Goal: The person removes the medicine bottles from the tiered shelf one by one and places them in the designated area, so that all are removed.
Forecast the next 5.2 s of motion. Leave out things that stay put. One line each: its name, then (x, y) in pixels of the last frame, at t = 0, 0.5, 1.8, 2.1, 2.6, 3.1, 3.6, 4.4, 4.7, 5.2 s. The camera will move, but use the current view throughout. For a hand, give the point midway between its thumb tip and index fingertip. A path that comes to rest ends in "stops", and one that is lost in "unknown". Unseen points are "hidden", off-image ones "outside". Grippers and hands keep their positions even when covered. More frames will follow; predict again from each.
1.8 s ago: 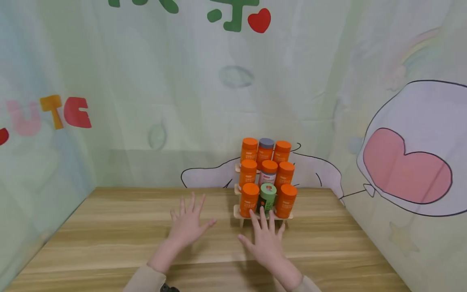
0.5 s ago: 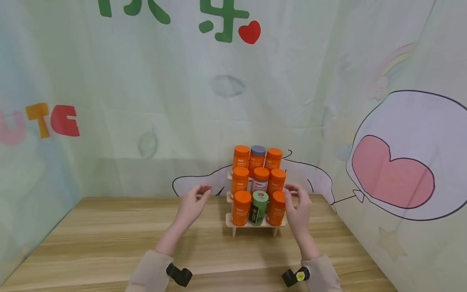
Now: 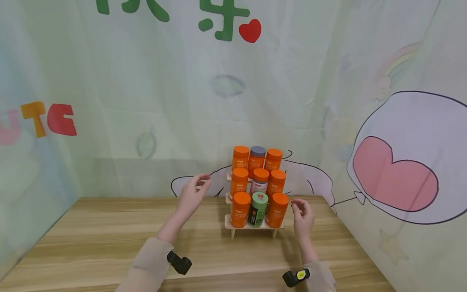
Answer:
left hand: (203, 177) (211, 170) (219, 157) (221, 156) (220, 171) (221, 174) (221, 173) (214, 167) (220, 152) (235, 152)
right hand: (285, 200) (277, 212) (271, 219) stops

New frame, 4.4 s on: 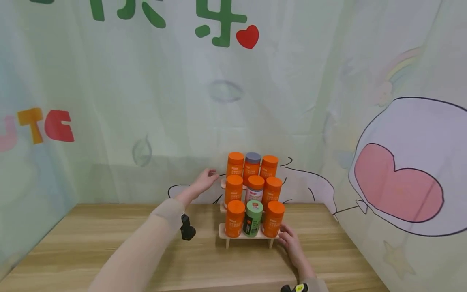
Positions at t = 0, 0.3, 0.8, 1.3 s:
left hand: (209, 172) (215, 157) (230, 158) (230, 163)

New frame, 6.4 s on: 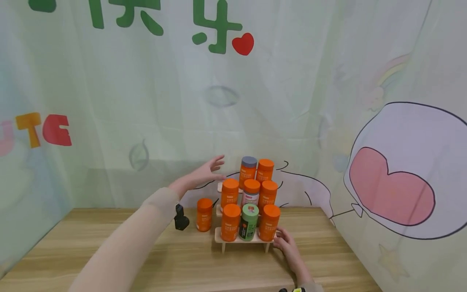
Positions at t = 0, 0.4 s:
left hand: (218, 165) (238, 160)

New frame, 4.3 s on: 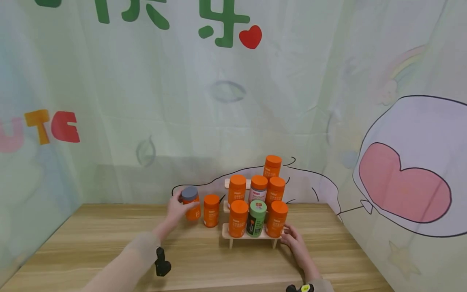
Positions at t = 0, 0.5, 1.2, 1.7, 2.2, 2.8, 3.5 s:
orange bottle with gray-blue cap: (191, 204) (193, 211) (194, 212) (194, 212) (193, 217) (193, 217) hidden
left hand: (185, 195) (188, 201) (189, 203) (190, 201) (194, 177) (237, 155) (266, 154)

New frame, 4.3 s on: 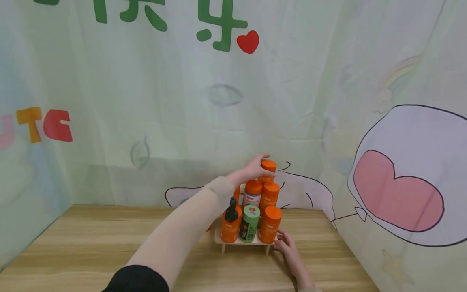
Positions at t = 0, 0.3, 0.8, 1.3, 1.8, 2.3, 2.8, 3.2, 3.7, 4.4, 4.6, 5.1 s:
orange bottle with orange cap: (267, 172) (268, 172) (267, 171) (263, 170) (246, 161) (219, 156) (192, 163) (177, 175) (166, 191) (166, 211) (167, 214) (168, 216)
left hand: (263, 164) (263, 165) (261, 165) (258, 162) (240, 150) (214, 146) (188, 152) (172, 163) (161, 179) (161, 199) (162, 202) (163, 204)

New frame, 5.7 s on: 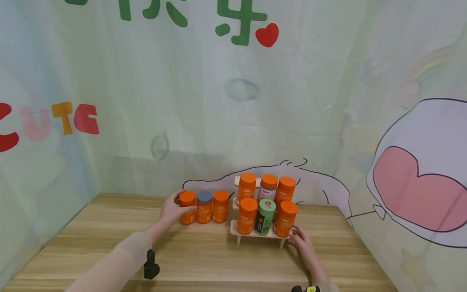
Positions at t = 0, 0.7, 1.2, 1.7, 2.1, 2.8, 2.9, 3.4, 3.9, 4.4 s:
orange bottle with orange cap: (247, 186) (247, 186) (247, 186) (247, 186) (247, 186) (246, 187) (245, 186) (234, 187) (212, 181) (188, 179)
left hand: (182, 196) (192, 178) (236, 173) (241, 174) (243, 179) (241, 180) (241, 180) (230, 176) (207, 170) (183, 168)

